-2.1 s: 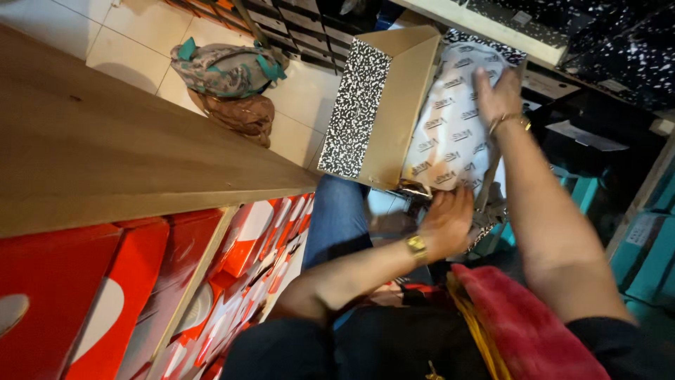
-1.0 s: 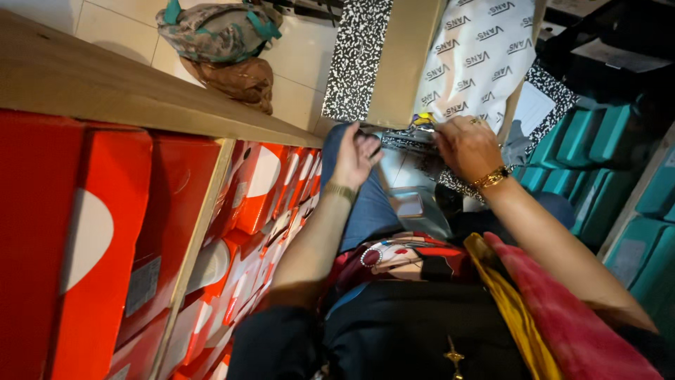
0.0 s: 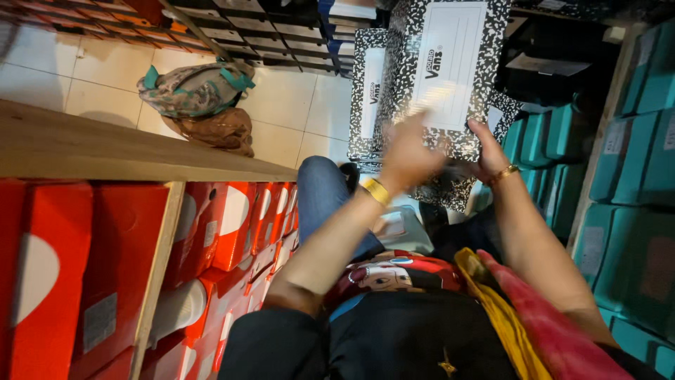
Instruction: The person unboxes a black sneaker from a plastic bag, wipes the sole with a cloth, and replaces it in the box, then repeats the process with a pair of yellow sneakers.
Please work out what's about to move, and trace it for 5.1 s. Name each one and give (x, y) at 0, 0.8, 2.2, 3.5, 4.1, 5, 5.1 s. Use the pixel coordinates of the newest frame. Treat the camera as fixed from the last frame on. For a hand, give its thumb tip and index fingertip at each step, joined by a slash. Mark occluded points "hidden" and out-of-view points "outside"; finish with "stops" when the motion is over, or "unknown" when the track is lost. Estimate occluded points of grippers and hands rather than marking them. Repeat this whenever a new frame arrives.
black-and-white speckled Vans shoebox: (448, 79) (393, 106) (438, 96) (450, 71) (435, 78) (424, 94) (426, 97)
left hand: (452, 145)/(436, 115) (421, 15)/(394, 8) (345, 36)/(348, 46) (381, 77)/(372, 85) (388, 61)/(382, 53) (369, 52)/(334, 41) (368, 51)/(340, 36)
right hand: (471, 120)/(465, 112) (431, 163)/(446, 121) (572, 95)/(545, 64) (532, 88)/(499, 82) (541, 79)/(503, 69) (527, 65)/(520, 72) (528, 62)/(524, 71)

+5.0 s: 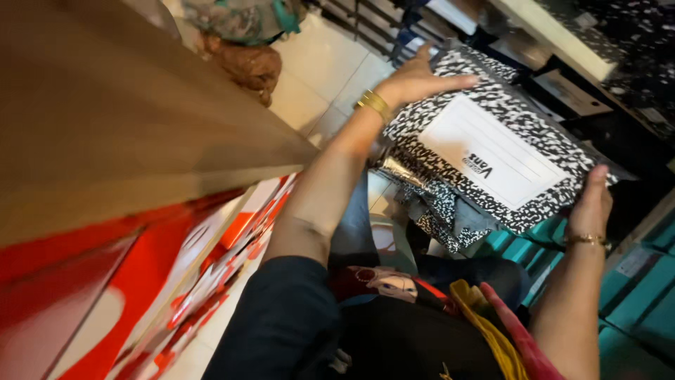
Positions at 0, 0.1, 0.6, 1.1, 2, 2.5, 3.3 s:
black-and-white speckled Vans shoebox: (494, 146) (493, 149) (495, 151) (503, 147) (492, 150) (474, 155) (481, 138)
left hand: (478, 89)/(432, 47) (476, 86)/(439, 43) (460, 90)/(455, 73) (460, 89)/(455, 71) (461, 78)/(419, 80) (444, 75)/(422, 76) (552, 172)/(568, 128)
right hand: (606, 167)/(587, 164) (606, 163)/(589, 163) (609, 162)/(580, 153) (654, 159)/(598, 133) (596, 140)/(564, 131) (575, 144)/(555, 134) (592, 123)/(549, 134)

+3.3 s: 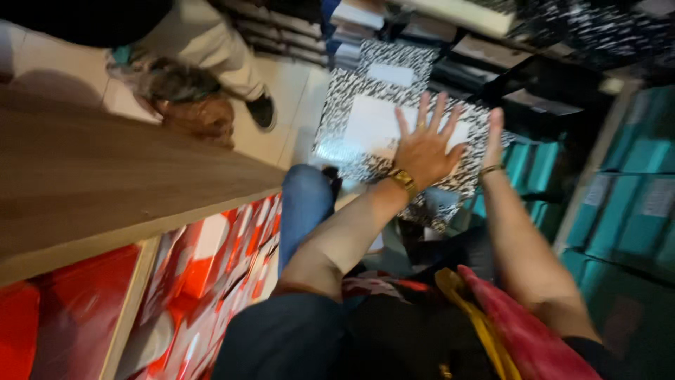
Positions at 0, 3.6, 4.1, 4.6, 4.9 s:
black-and-white speckled Vans shoebox: (395, 65) (395, 65) (393, 109) (370, 126) (361, 134)

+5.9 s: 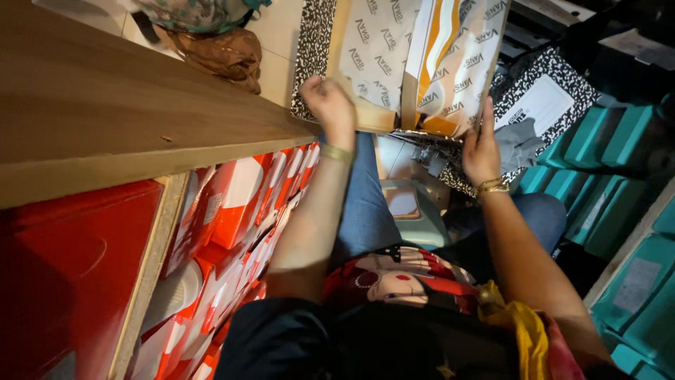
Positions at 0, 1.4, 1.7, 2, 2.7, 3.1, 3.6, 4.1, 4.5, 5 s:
black-and-white speckled Vans shoebox: (411, 65) (415, 51) (405, 34) (400, 25) (417, 57) stops
white Vans-printed tissue paper: (385, 55) (410, 21) (393, 18) (398, 17) (400, 40) (463, 26) (388, 84) stops
yellow sneaker: (443, 58) (448, 24) (449, 24) (451, 24) (454, 25) (407, 54) (440, 69) (580, 122) (620, 118) (444, 107)
left hand: (322, 79)/(327, 70) (450, 74)/(425, 45) outside outside (443, 32)/outside (397, 88)/(366, 29) (365, 1)/outside (477, 103)/(449, 82) (551, 172)/(539, 131) (418, 147)/(436, 125)
right hand: (470, 130)/(490, 94) (452, 84)/(459, 81) (432, 86)/(436, 68) (428, 92)/(430, 77) (448, 99)/(446, 66) (442, 100)/(443, 67) (446, 106)/(434, 74) (636, 177)/(629, 129) outside (564, 116)/(576, 119)

